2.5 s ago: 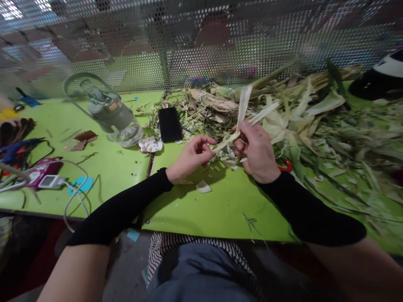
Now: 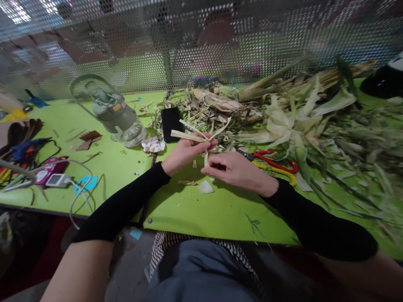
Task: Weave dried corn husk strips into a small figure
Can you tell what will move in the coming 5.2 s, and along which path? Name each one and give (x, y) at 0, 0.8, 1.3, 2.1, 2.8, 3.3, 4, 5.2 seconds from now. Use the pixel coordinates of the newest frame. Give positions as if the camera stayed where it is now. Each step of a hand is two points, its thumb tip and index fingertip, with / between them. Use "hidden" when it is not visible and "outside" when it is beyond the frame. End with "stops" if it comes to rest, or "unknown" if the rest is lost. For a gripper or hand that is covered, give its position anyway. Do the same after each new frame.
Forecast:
woven corn husk strips: (207, 142) (218, 155) (223, 158) (228, 165) (220, 151) (220, 147) (213, 144) (213, 150)
left hand: (211, 143)/(212, 141) (219, 160)/(219, 163) (229, 169)/(228, 170) (233, 171)/(228, 178) (225, 153)/(221, 157) (223, 149)/(221, 155) (213, 147)/(211, 151) (215, 148)/(215, 154)
right hand: (203, 165)/(218, 170) (214, 143)/(218, 146) (214, 147)/(217, 150) (216, 141)/(223, 145) (223, 150)/(228, 152) (225, 142)/(226, 128) (215, 148)/(218, 152) (212, 143)/(216, 150)

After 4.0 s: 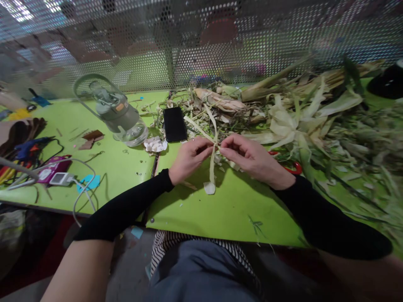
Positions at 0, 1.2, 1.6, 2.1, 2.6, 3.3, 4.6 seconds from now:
woven corn husk strips: (215, 144) (216, 150) (217, 150) (218, 148) (210, 142) (212, 146) (218, 152)
left hand: (216, 147)/(213, 151) (218, 149)/(217, 155) (215, 145)/(215, 150) (217, 146)/(217, 149) (213, 145)/(212, 141) (216, 146)/(216, 143) (219, 151)/(221, 155)
right hand: (217, 149)/(221, 153) (215, 144)/(218, 150) (215, 143)/(221, 148) (216, 142)/(221, 146) (210, 153)/(218, 159) (206, 162)/(218, 171) (213, 145)/(213, 150)

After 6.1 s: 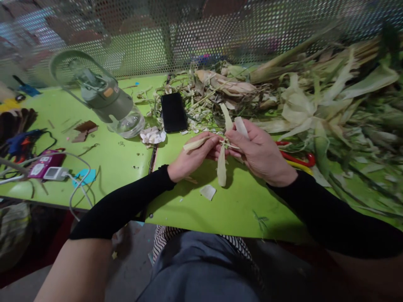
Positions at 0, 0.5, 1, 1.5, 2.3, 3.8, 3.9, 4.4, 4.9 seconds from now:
woven corn husk strips: (224, 141) (226, 144) (228, 148) (224, 141) (220, 139) (221, 140) (220, 140) (211, 129) (210, 135)
left hand: (219, 137)/(221, 144) (227, 147)/(224, 142) (228, 152)/(227, 142) (222, 141)/(219, 137) (218, 136)/(218, 135) (217, 142)/(221, 139) (216, 144)/(221, 137) (211, 131)/(211, 125) (213, 132)/(208, 131)
right hand: (222, 129)/(231, 137) (224, 125)/(231, 135) (231, 120)/(232, 126) (221, 132)/(232, 141) (218, 136)/(221, 147) (224, 123)/(225, 133) (223, 124)/(225, 133) (207, 142)/(213, 142) (214, 142)/(213, 140)

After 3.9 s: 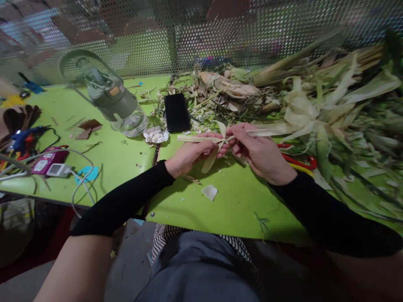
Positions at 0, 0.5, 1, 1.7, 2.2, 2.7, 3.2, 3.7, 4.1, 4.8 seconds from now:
woven corn husk strips: (224, 141) (215, 130) (213, 136) (218, 141) (217, 139) (212, 131) (217, 143) (221, 140) (220, 138) (215, 140)
left hand: (219, 145)/(224, 138) (215, 131)/(214, 126) (216, 133)/(212, 132) (219, 144)/(217, 143) (218, 139)/(214, 141) (212, 130)/(211, 134) (227, 150)/(222, 149) (228, 142)/(221, 148) (230, 140)/(224, 146) (228, 150)/(221, 157)
right hand: (227, 125)/(229, 134) (211, 143)/(216, 143) (218, 143)/(216, 141) (218, 140)/(224, 151) (216, 140)/(224, 139) (224, 133)/(222, 138) (220, 142)/(217, 142) (224, 132)/(227, 137) (221, 138)/(224, 140) (220, 143)/(213, 145)

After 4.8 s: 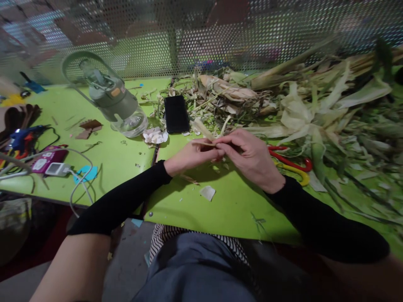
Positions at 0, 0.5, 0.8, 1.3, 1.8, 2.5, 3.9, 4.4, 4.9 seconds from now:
woven corn husk strips: (213, 142) (217, 144) (221, 144) (223, 148) stops
left hand: (226, 152)/(219, 158) (221, 150)/(220, 159) (224, 147)/(221, 155) (225, 148)/(221, 155) (226, 149)/(221, 154) (220, 147)/(220, 150) (222, 155)/(222, 153) (221, 154)/(222, 150) (222, 152)/(219, 150)
right hand: (218, 144)/(211, 146) (216, 144)/(213, 140) (219, 138)/(221, 144) (224, 133)/(222, 144) (219, 140)/(218, 145) (219, 143)/(221, 147) (224, 151)/(228, 155) (224, 147)/(228, 152) (223, 147)/(227, 153)

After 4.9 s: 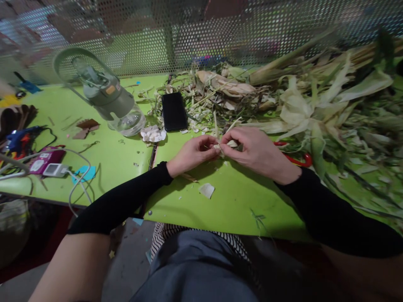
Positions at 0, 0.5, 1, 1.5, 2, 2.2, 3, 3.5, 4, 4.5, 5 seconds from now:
left hand: (221, 149)/(218, 147) (221, 147)/(220, 146) (224, 148)/(221, 148) (221, 145)/(223, 145) (218, 149)/(220, 147) (218, 149)/(221, 147) (220, 147)/(218, 140) (221, 147)/(217, 140) (221, 144)/(215, 139) stops
right hand: (221, 144)/(225, 149) (222, 141)/(227, 147) (221, 146)/(225, 151) (223, 142)/(226, 147) (219, 145)/(223, 150) (219, 144)/(222, 149) (220, 139)/(223, 143) (218, 138)/(221, 142) (219, 141)/(222, 144) (218, 143)/(222, 146) (220, 139)/(221, 141)

